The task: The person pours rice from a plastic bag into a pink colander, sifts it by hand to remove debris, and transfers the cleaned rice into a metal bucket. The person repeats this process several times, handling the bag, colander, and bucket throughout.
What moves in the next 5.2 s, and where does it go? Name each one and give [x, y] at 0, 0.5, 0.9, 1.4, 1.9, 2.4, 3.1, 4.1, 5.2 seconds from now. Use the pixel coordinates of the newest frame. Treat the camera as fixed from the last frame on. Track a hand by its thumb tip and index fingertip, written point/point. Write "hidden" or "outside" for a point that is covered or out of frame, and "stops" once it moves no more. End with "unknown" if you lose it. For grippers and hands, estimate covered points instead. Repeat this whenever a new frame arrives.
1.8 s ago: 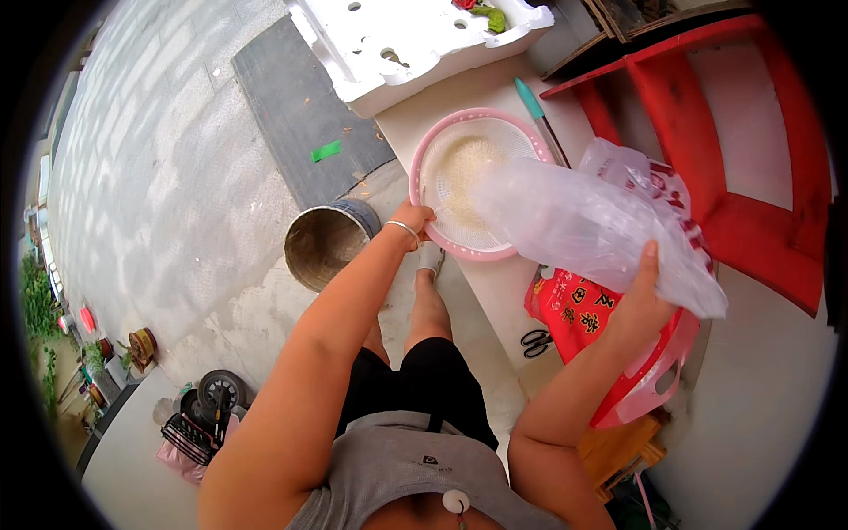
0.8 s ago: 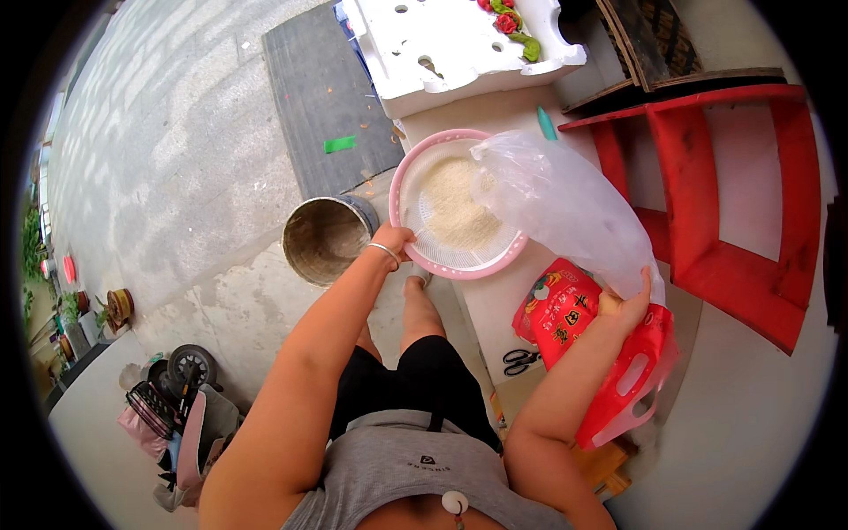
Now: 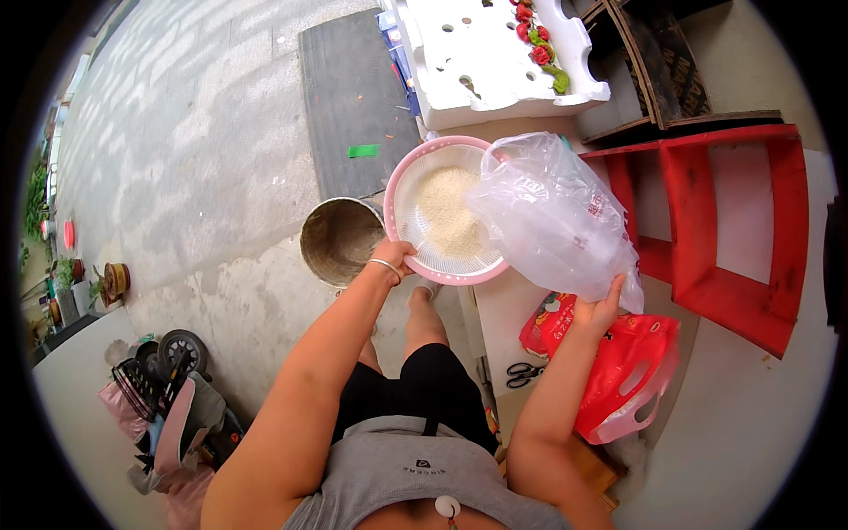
pink and white colander: [453, 209] [423, 233] [364, 265] [338, 268] [339, 266] [325, 268] [331, 265] [263, 306] [285, 287]
translucent plastic bag: [556, 219] [583, 213] [559, 187] stops
left hand: [413, 251]/[415, 235] [378, 277]/[383, 257] [326, 312]/[331, 287] [289, 302]/[297, 279] [280, 282]/[298, 270] [276, 278]/[294, 267] [288, 291]/[303, 279] [213, 348]/[224, 309] [229, 321]/[247, 295]
right hand: [623, 279]/[616, 262] [605, 277]/[591, 261] [471, 257]/[461, 246] [391, 257]/[386, 252] [389, 257]/[374, 249] [382, 257]/[373, 245] [383, 261]/[370, 234] [351, 305]/[333, 246] [362, 302]/[349, 248]

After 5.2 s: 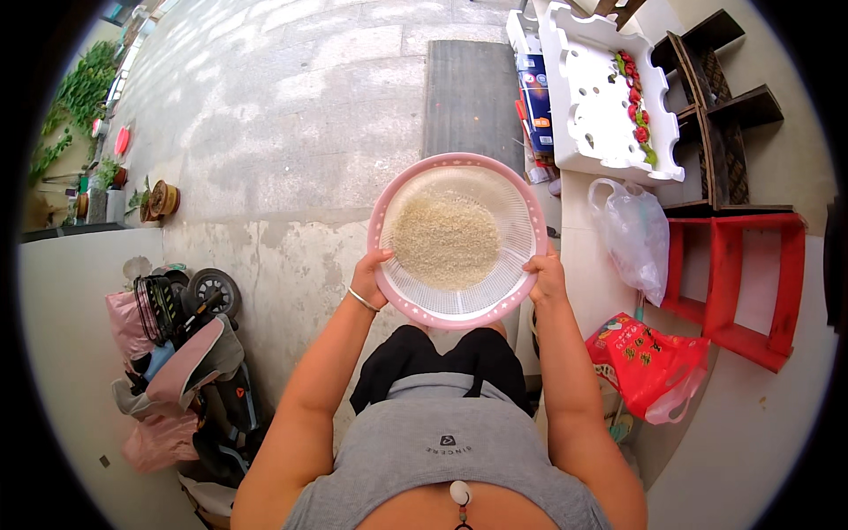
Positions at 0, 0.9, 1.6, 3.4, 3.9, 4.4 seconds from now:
pink and white colander: [457, 240] [455, 264] [421, 257] [439, 258] [446, 268] hidden
left hand: [383, 253]/[399, 238] [396, 274]/[409, 264] [366, 267]/[385, 249] [359, 284]/[384, 259] [368, 301]/[391, 270] unknown
right hand: [526, 268]/[520, 227] [515, 276]/[507, 244] [492, 277]/[489, 242] [529, 260]/[529, 219] [423, 291]/[412, 277] [418, 307]/[410, 299]

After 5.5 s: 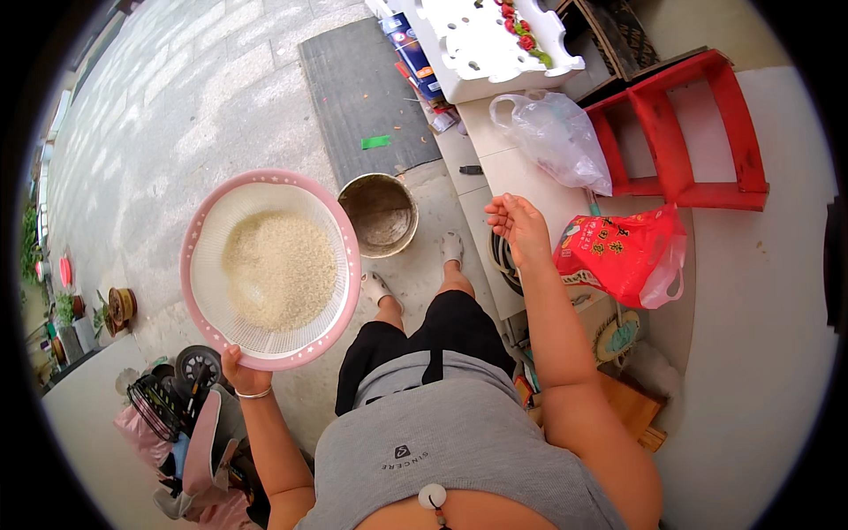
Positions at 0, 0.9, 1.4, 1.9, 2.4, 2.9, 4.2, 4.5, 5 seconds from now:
pink and white colander: [270, 269] [400, 161] [472, 105] [475, 186] [496, 190] [518, 175] [506, 133] [510, 139] [538, 143]
translucent plastic bag: [558, 139] [574, 132] [571, 156] [562, 174] [558, 193] [572, 182] [523, 189] [531, 190] [574, 192]
left hand: [236, 348]/[239, 310] [350, 211]/[355, 186] [415, 120]/[422, 111] [427, 180]/[436, 176] [458, 177]/[466, 178] [478, 165]/[488, 162] [488, 125]/[486, 113] [502, 129]/[498, 117] [517, 147]/[510, 129]
right hand: [507, 199]/[499, 200] [522, 113]/[517, 113] [567, 188]/[575, 193] [567, 213]/[560, 205] [523, 238]/[523, 229] [549, 229]/[543, 228] [542, 229]/[533, 221] [524, 184]/[517, 178] [535, 152]/[534, 147]

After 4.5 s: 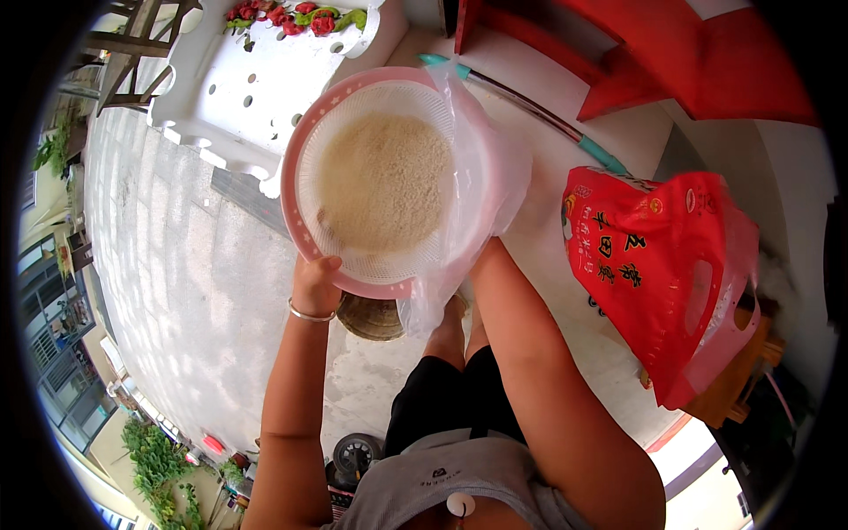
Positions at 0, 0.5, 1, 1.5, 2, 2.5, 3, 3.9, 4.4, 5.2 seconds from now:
pink and white colander: [390, 183] [409, 183] [418, 192] [421, 197] [435, 200] [420, 193] [404, 192] [440, 187] [441, 181] [439, 179]
translucent plastic bag: [480, 185] [516, 195] [516, 195] [516, 195] [516, 195] [512, 206] [503, 198] [545, 197] stops
left hand: [333, 261]/[335, 209] [374, 249]/[364, 199] [390, 261]/[364, 207] [388, 269]/[355, 209] [397, 269]/[360, 205] [388, 265]/[350, 206] [376, 263]/[341, 211] [409, 257]/[360, 197] [413, 252]/[359, 189] [407, 250]/[362, 188]
right hand: [467, 184]/[454, 181] [402, 229]/[408, 197] [432, 217]/[434, 185] [457, 234]/[457, 209] [444, 206]/[443, 190] [495, 200]/[495, 190] [495, 134]/[460, 141] [433, 216]/[438, 189] [464, 174]/[471, 152] [465, 208]/[461, 200]

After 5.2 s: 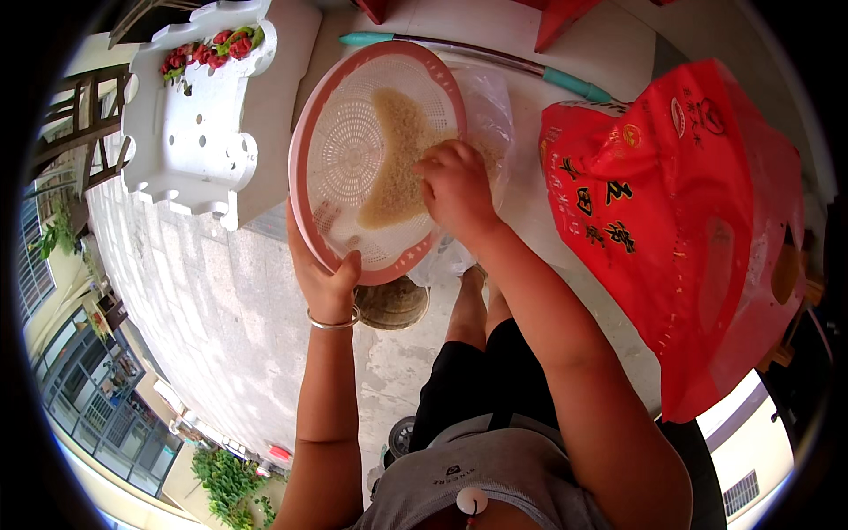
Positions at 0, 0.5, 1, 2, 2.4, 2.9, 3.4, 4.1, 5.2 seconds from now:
pink and white colander: [378, 163] [375, 168] [386, 170] [390, 171] [392, 172] [395, 172] [394, 171] [391, 170] [396, 175]
left hand: [355, 252]/[302, 196] [354, 257]/[298, 202] [364, 261]/[303, 204] [369, 264]/[307, 204] [372, 265]/[309, 205] [373, 264]/[311, 206] [369, 258]/[322, 201] [365, 256]/[327, 205] [373, 272]/[308, 204]
right hand: [427, 183]/[420, 176] [455, 170]/[451, 164] [447, 172]/[440, 169] [439, 190]/[438, 187] [439, 190]/[440, 188] [457, 175]/[450, 171] [463, 170]/[429, 159] [476, 156]/[431, 158] [427, 147]/[409, 128]

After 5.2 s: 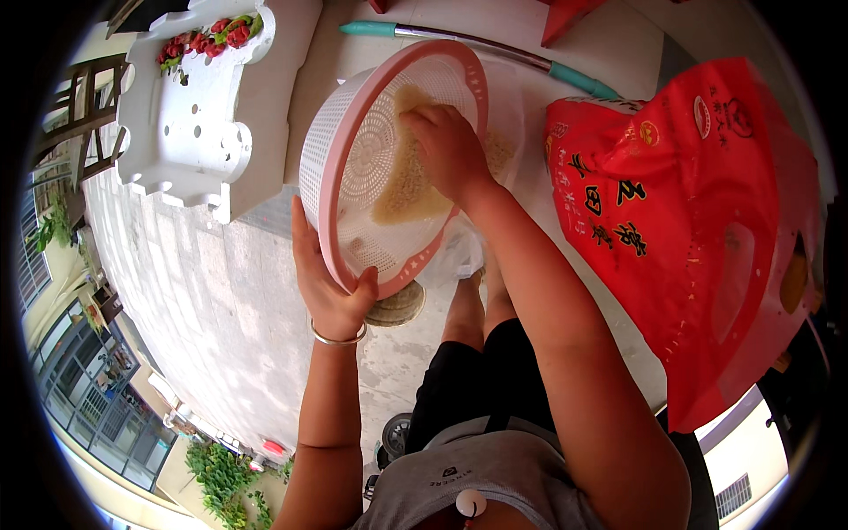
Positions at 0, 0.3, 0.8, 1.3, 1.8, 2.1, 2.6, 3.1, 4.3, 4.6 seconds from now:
pink and white colander: [395, 168] [385, 161] [386, 159] [385, 166] [385, 163] [383, 163] [379, 163] hidden [359, 164] [338, 171]
left hand: [369, 270]/[302, 198] [375, 264]/[294, 197] [395, 264]/[301, 202] [384, 273]/[299, 212] [377, 270]/[298, 209] stops
right hand: [427, 141]/[409, 120] [451, 186]/[440, 166] [438, 237]/[417, 203] [419, 202]/[411, 188] [428, 132]/[412, 118] [445, 142]/[428, 131] [446, 162]/[441, 146] [422, 162]/[421, 131] [482, 206]/[475, 191] [474, 184]/[461, 181]

